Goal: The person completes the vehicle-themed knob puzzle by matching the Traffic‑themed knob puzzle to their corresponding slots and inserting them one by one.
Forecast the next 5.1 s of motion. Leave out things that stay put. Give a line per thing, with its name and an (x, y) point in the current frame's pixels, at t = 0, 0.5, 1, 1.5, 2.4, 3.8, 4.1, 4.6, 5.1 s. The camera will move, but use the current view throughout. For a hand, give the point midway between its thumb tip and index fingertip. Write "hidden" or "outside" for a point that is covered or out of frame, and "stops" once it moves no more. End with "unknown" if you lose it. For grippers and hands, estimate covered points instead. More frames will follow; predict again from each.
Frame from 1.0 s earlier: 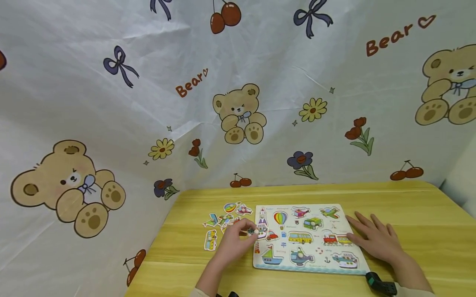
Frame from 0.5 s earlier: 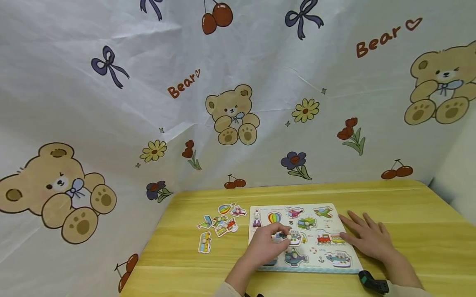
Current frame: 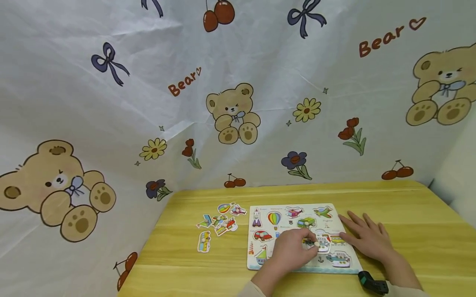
ship puzzle piece: (320, 243) (342, 257) (342, 260) stops
left hand: (322, 246) (343, 257) (343, 262) (343, 263) (341, 260) (290, 241) (241, 217) (211, 216) (211, 219)

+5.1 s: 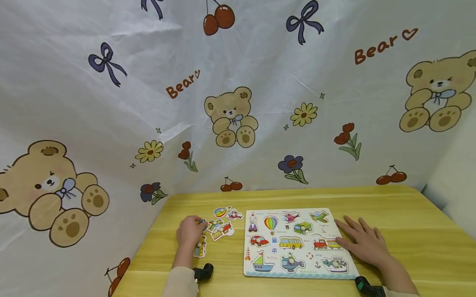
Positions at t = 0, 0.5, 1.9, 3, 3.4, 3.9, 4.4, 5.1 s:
sailboat puzzle piece: (203, 224) (201, 222) (230, 224) (261, 263) stops
left hand: (207, 223) (205, 224) (235, 227) (265, 266) (263, 260) (266, 261) (267, 262) (263, 255)

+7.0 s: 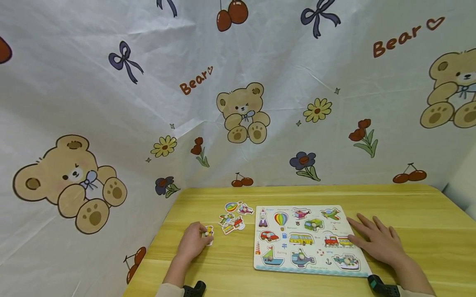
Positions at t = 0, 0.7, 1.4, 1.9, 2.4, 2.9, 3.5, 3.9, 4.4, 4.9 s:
yellow bus puzzle piece: (208, 234) (210, 231) (236, 218) (266, 217) (289, 222) (303, 234) (304, 239) stops
left hand: (212, 236) (213, 231) (239, 220) (269, 219) (292, 224) (305, 235) (305, 239) (308, 240) (304, 239) (303, 240)

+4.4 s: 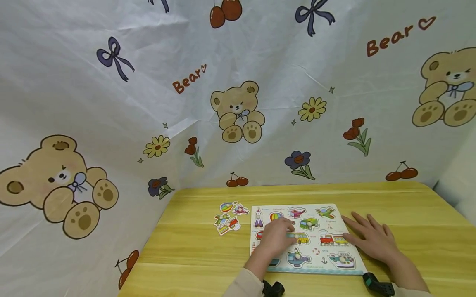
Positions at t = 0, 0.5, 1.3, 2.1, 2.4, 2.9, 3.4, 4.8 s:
green airplane puzzle piece: (222, 219) (222, 219) hidden (223, 218) (222, 217) (222, 212) (228, 207) (301, 197)
left hand: (300, 238) (300, 240) (249, 209) (223, 216) (223, 217) (224, 213) (232, 211) (311, 200)

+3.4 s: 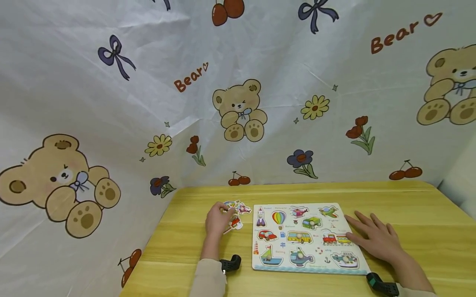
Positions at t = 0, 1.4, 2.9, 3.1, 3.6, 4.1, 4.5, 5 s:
green airplane puzzle piece: (230, 206) (304, 197) (327, 212) stops
left hand: (235, 210) (314, 199) (332, 215) (332, 215) (332, 214) (335, 214) (334, 213) (320, 201)

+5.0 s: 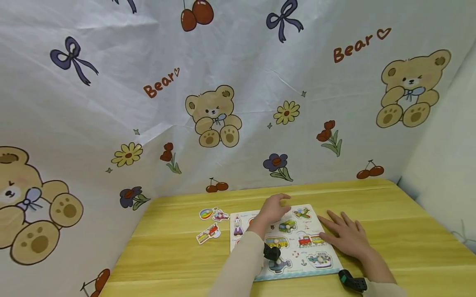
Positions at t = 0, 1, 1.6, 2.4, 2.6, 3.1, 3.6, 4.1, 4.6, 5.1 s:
pink helicopter puzzle piece: (221, 215) (221, 215) (221, 215) (218, 217) (219, 216) (220, 215) (229, 208) (251, 212) (272, 206) (276, 213)
left hand: (295, 203) (233, 205) (227, 215) (222, 215) (223, 216) (224, 216) (235, 211) (258, 214) (278, 210) (284, 218)

